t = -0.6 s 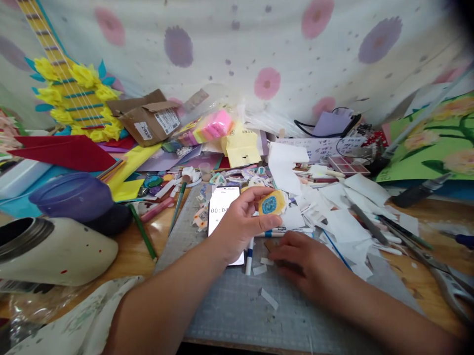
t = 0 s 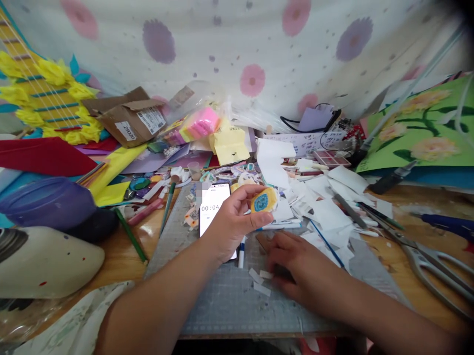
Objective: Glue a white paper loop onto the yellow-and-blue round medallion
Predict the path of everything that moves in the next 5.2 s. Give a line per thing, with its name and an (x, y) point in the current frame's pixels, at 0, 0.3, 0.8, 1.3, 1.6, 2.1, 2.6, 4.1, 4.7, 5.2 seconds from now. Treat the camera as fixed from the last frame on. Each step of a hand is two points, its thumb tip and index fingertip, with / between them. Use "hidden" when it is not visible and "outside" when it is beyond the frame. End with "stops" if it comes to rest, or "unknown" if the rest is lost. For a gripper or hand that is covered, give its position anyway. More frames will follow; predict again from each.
yellow-and-blue round medallion: (263, 202) (264, 203) (286, 224) (289, 230) (297, 242) (301, 250) (302, 253) (283, 227) stops
thin blue paintbrush: (327, 244) (327, 244) (327, 244) (327, 244) (327, 244) hidden hidden (325, 231) (379, 256) outside
white paper strip loop: hidden hidden hidden (313, 259) (337, 254) (326, 245) (328, 246) (294, 251) (286, 254) hidden
left hand: (275, 217)/(268, 192) (276, 218)/(268, 193) (293, 241)/(291, 218) (302, 252)/(296, 222) (308, 273)/(304, 227) (311, 289)/(307, 233) (310, 293)/(309, 234) (292, 235)/(279, 212) (292, 233)/(274, 201) (287, 230)/(278, 202)
right hand: (278, 278)/(272, 277) (280, 273)/(278, 280) (293, 261)/(294, 266) (320, 265)/(323, 271) (341, 254)/(347, 264) (344, 255)/(331, 254) (353, 261)/(336, 258) (334, 243)/(318, 231) (391, 263)/(356, 260) (413, 246)/(394, 243)

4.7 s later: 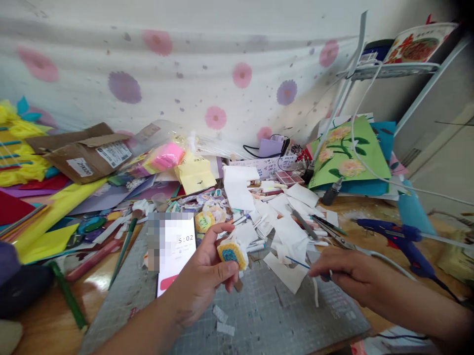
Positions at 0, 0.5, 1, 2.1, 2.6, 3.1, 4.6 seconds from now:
yellow-and-blue round medallion: (232, 255) (233, 257) (235, 260) (228, 246) (243, 271) (236, 270) (223, 254)
thin blue paintbrush: (315, 269) (361, 239) (357, 230) (317, 261) (280, 254) (337, 246) (241, 286)
white paper strip loop: (238, 284) hidden hidden (243, 266) (262, 261) (254, 264) hidden
left hand: (241, 262)/(231, 229) (237, 258)/(234, 230) (243, 272)/(241, 239) (233, 252)/(231, 227) (240, 280)/(250, 247) (247, 288)/(245, 246) (237, 269)/(228, 236)
right hand: (331, 272)/(305, 276) (329, 256)/(320, 255) (333, 231)/(318, 242) (300, 274)/(302, 285) (288, 270)/(296, 293) (301, 262)/(298, 259) (234, 298)/(244, 300)

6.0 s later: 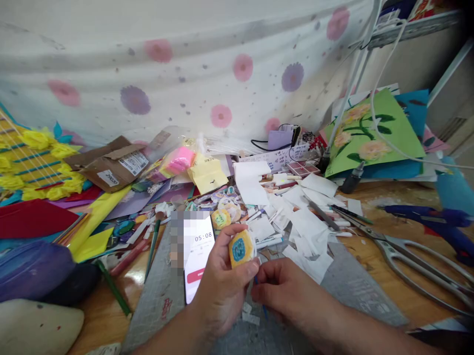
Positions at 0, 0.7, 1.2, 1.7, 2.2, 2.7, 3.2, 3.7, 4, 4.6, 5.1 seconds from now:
yellow-and-blue round medallion: (241, 249) (255, 270) (258, 271) (247, 256) (259, 266) (255, 263) (249, 256) (249, 257) (251, 256) stops
thin blue paintbrush: (256, 281) (362, 257) (351, 261) (343, 280) (343, 273) (361, 259) (332, 286) (328, 293) (293, 269) (360, 273) (368, 262)
white paper strip loop: hidden (272, 254) (275, 257) (265, 254) (277, 257) (273, 254) (265, 246) (264, 246) (266, 246) (271, 254) (272, 254)
left hand: (258, 264)/(243, 231) (274, 289)/(257, 251) (277, 294)/(263, 256) (267, 271)/(250, 240) (281, 283)/(267, 254) (272, 272)/(262, 250) (263, 264)/(249, 241) (264, 263)/(251, 241) (263, 264)/(253, 241) (263, 267)/(257, 239) (264, 265)/(258, 238)
right hand: (251, 293)/(259, 298) (296, 266)/(294, 258) (287, 265)/(282, 263) (297, 267)/(289, 260) (280, 253)/(284, 251) (307, 236)/(290, 232) (303, 282)/(296, 276) (305, 284)/(284, 280) (317, 305)/(293, 289) (343, 267)/(320, 251) (330, 258)/(337, 264)

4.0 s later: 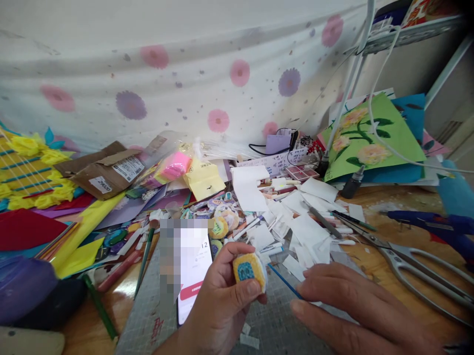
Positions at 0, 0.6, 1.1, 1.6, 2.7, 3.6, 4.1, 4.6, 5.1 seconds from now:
yellow-and-blue round medallion: (249, 272) (251, 273) (252, 273) (254, 274) (257, 278) (247, 259) (255, 267) (244, 255) (247, 263)
thin blue paintbrush: (296, 293) (375, 302) (384, 287) (360, 290) hidden (366, 256) (362, 255) (295, 270) (286, 276)
white paper strip loop: (265, 260) (271, 269) (272, 269) (274, 275) (281, 278) hidden hidden hidden (269, 281)
left hand: (262, 283)/(251, 254) (263, 285)/(256, 251) (264, 283)/(257, 250) (266, 286)/(260, 254) (270, 290)/(262, 255) (253, 257)/(248, 244) (265, 276)/(256, 257) (246, 256)/(242, 254) (253, 258)/(255, 249)
right hand: (325, 335)/(296, 313) (351, 286)/(325, 267) (336, 275)/(344, 283) (363, 266)/(351, 276) unknown

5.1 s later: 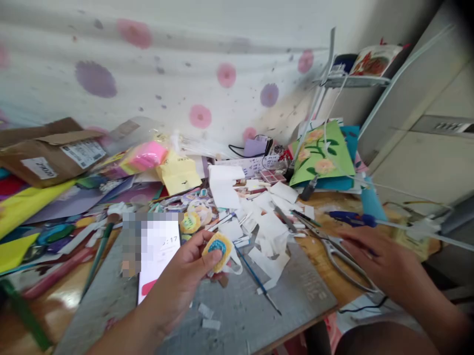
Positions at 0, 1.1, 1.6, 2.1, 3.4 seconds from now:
yellow-and-blue round medallion: (217, 250) (223, 260) (227, 265) (228, 270) (230, 268)
blue hot glue gun: (355, 219) (334, 260) (323, 269) (311, 280) (313, 296)
white paper strip loop: (235, 264) (239, 277) (246, 286) (247, 288) (249, 282)
left hand: (223, 245)/(225, 238) (229, 263)/(227, 258) (230, 270)/(228, 264) (233, 277)/(230, 268) (234, 278)/(231, 268)
right hand: (344, 244)/(335, 239) (313, 278)/(308, 256) unknown

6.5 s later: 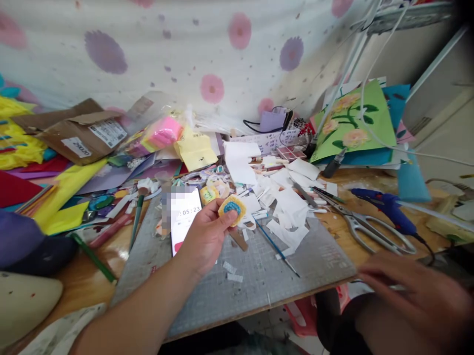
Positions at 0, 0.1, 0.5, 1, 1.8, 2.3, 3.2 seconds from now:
yellow-and-blue round medallion: (232, 210) (232, 209) (225, 204) (224, 204) (227, 207) (245, 227) (247, 230)
white paper strip loop: (248, 223) (248, 223) (240, 217) (240, 218) (245, 221) (264, 231) (263, 220)
left hand: (238, 211)/(233, 207) (237, 211)/(233, 208) (231, 206)/(227, 203) (230, 205)/(226, 203) (233, 212)/(231, 207) (253, 233)/(243, 226) (256, 235)/(247, 227)

